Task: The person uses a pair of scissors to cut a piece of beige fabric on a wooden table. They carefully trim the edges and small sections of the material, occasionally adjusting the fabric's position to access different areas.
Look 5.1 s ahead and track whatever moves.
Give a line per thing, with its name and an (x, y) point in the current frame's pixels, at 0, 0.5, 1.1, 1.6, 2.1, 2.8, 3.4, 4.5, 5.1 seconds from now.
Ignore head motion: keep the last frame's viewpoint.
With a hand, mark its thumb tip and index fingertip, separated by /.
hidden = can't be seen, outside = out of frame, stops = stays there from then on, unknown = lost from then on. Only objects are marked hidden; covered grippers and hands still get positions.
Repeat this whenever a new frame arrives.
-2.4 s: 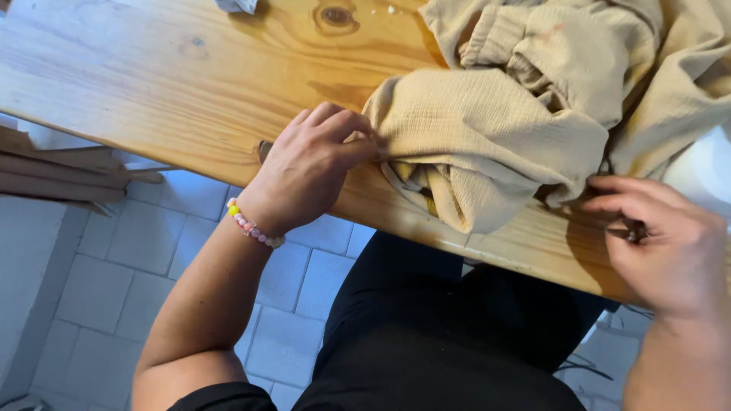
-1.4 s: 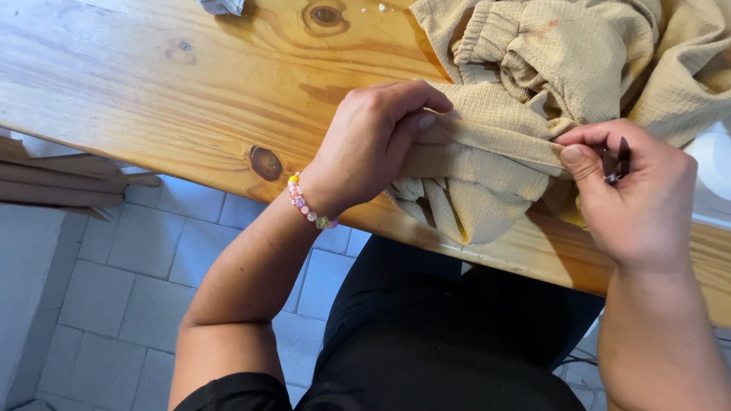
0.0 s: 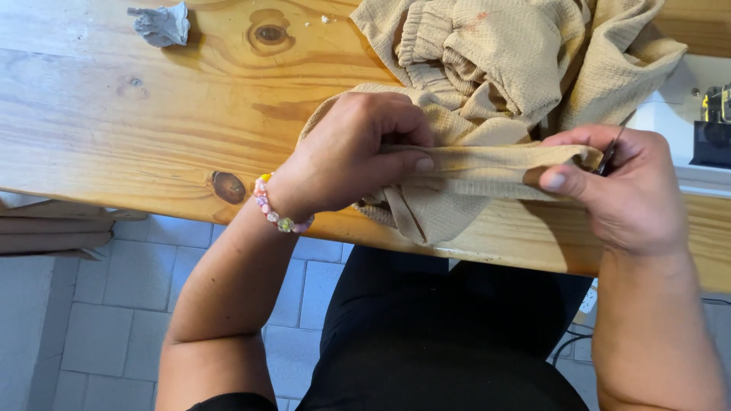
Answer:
small metal scissors: (608, 155) (626, 153) (596, 163) (615, 162) (598, 166) (598, 173) (603, 165) (595, 160) (578, 173)
left hand: (429, 168)/(417, 156) (432, 187)/(414, 171) (434, 169)/(437, 165) (454, 171)/(447, 170) (486, 175)/(471, 169) (492, 175)/(482, 176) (480, 175)/(471, 176) (518, 179)/(509, 170) (496, 170)/(496, 172)
right hand: (544, 175)/(551, 143) (540, 161)/(558, 147) (513, 173)/(522, 138) (527, 170)/(552, 155) (521, 172)/(532, 164) (515, 177)/(529, 173) (521, 174)/(533, 162) (522, 170)/(530, 159) (506, 179)/(517, 172)

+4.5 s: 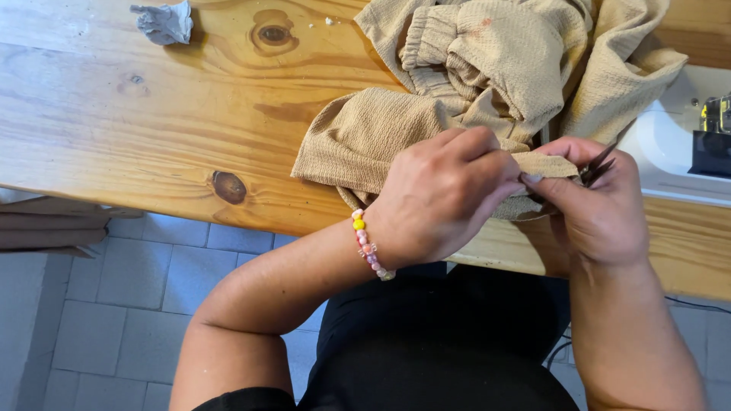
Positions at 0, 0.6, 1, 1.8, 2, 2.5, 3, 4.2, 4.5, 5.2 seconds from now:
small metal scissors: (596, 167) (579, 180) (585, 170) (595, 160) (573, 151) (589, 202) (548, 216) (533, 182) stops
left hand: (521, 185)/(512, 176) (498, 175)/(499, 177) (502, 155)/(516, 149) (499, 180)/(497, 178) (504, 184)/(500, 179) (498, 178)/(487, 179) stops
right hand: (524, 176)/(531, 165) (507, 184)/(519, 177) (515, 189)/(525, 173) (526, 166)/(530, 153) (514, 155)/(514, 146) (524, 171)/(544, 171) (515, 176)/(508, 180) (509, 171)/(522, 162) stops

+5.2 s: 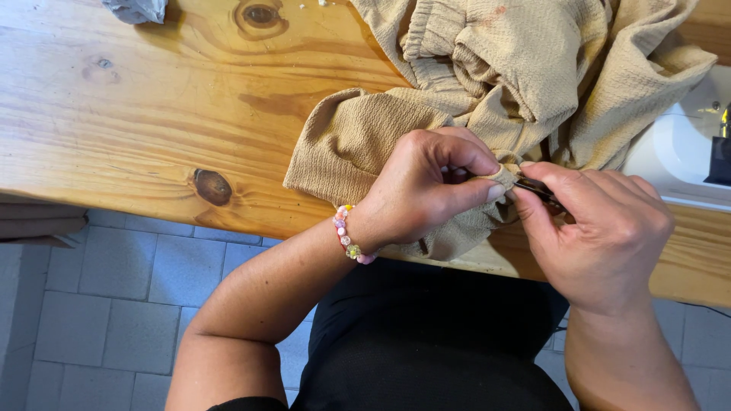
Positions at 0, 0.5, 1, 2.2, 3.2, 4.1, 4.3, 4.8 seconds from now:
small metal scissors: (540, 191) (540, 191) (542, 192) (540, 192) (540, 193) (553, 220) (547, 220) (542, 231)
right hand: (513, 179)/(528, 169) (515, 178)/(529, 170) (518, 177)/(528, 168) (519, 180)/(529, 167) (512, 175)/(528, 168) (525, 178)/(521, 172) (522, 179)/(521, 178) (526, 185)/(528, 189)

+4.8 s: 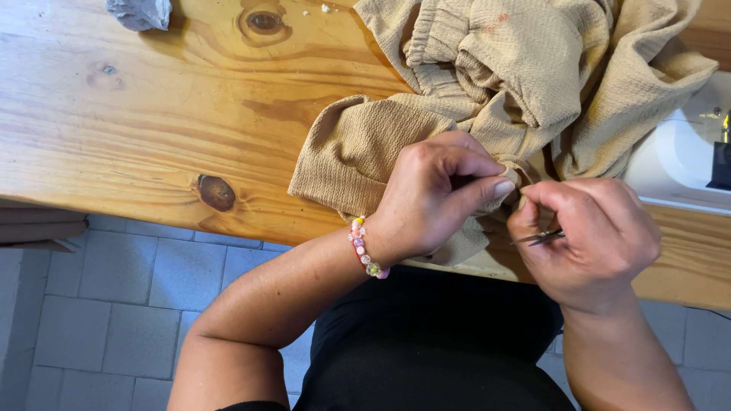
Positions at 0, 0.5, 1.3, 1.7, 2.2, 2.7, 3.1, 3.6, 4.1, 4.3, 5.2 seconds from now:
small metal scissors: (546, 236) (582, 214) (625, 204) (581, 204) (601, 206) (630, 217) (610, 197) (595, 208) (631, 207) (616, 200) (590, 199)
left hand: (511, 183)/(502, 189) (512, 184)/(510, 177) (512, 181)/(512, 181) (511, 181)/(513, 186) (521, 180)/(547, 183) (520, 181)/(541, 182) (526, 181)/(529, 178) (528, 175)/(539, 183) (521, 174)/(539, 173) (515, 179)/(529, 172) (513, 179)/(524, 174)
right hand: (530, 190)/(532, 194) (511, 195)/(551, 171) (574, 181)/(578, 180) (524, 171)/(540, 185) (563, 178)/(565, 193) (567, 179)/(566, 183) (533, 186)/(550, 190) (534, 181)/(550, 198) (550, 197)/(575, 169) (541, 196)/(556, 179) (532, 181)/(549, 196)

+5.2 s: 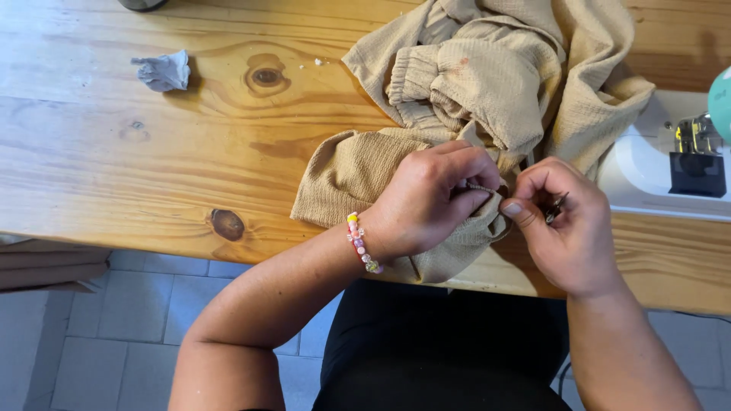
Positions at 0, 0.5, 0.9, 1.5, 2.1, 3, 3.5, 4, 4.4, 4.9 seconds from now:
small metal scissors: (555, 209) (589, 206) (560, 199) (586, 212) (560, 197) (569, 219) (562, 218) (567, 213) (556, 207) (560, 218)
left hand: (485, 195)/(491, 190) (481, 190)/(490, 188) (486, 191)/(490, 191) (484, 191)/(504, 192) (483, 195)/(495, 191) (475, 181)/(487, 183) (475, 184)/(490, 187) stops
right hand: (504, 196)/(520, 208) (519, 203)/(538, 184) (499, 199)/(519, 203) (549, 175)/(568, 184) (506, 201)/(518, 203) (507, 194)/(520, 169) (505, 185)/(516, 196) (507, 202)/(524, 186) (500, 193)/(518, 206) (507, 197)/(521, 204)

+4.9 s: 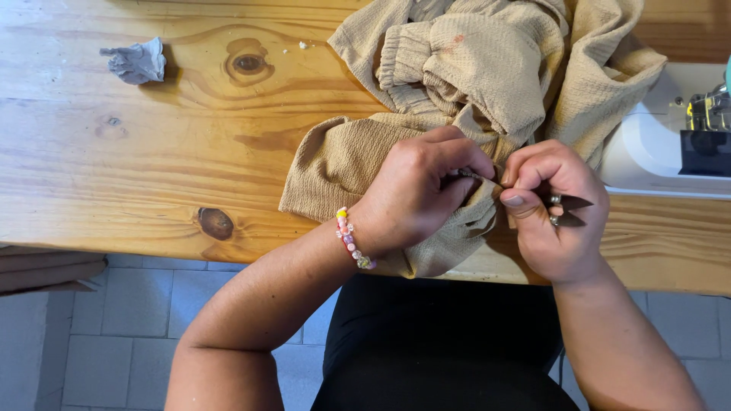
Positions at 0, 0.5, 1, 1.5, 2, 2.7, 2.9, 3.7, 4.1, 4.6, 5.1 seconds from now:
small metal scissors: (563, 208) (553, 196) (566, 195) (528, 193) (571, 175) (569, 181) (573, 177) (566, 189) (543, 196) (597, 196) (609, 166)
left hand: (471, 178)/(489, 179) (455, 169)/(471, 169) (462, 171)/(480, 171) (470, 174)/(486, 178) (472, 184)/(482, 180) (490, 187)/(480, 186) (490, 187)/(487, 188) (494, 189)/(490, 195) (503, 215)/(495, 199) (487, 210)/(509, 199) (486, 198)/(479, 201)
right hand: (506, 186)/(520, 193) (494, 192)/(507, 196) (486, 204)/(510, 175) (499, 163)/(517, 174) (532, 147)/(543, 157) (498, 175)/(516, 179) (521, 169)/(526, 179) (504, 184)/(516, 189) (512, 173)/(521, 184) (551, 181)/(533, 143) (535, 150)/(544, 140)

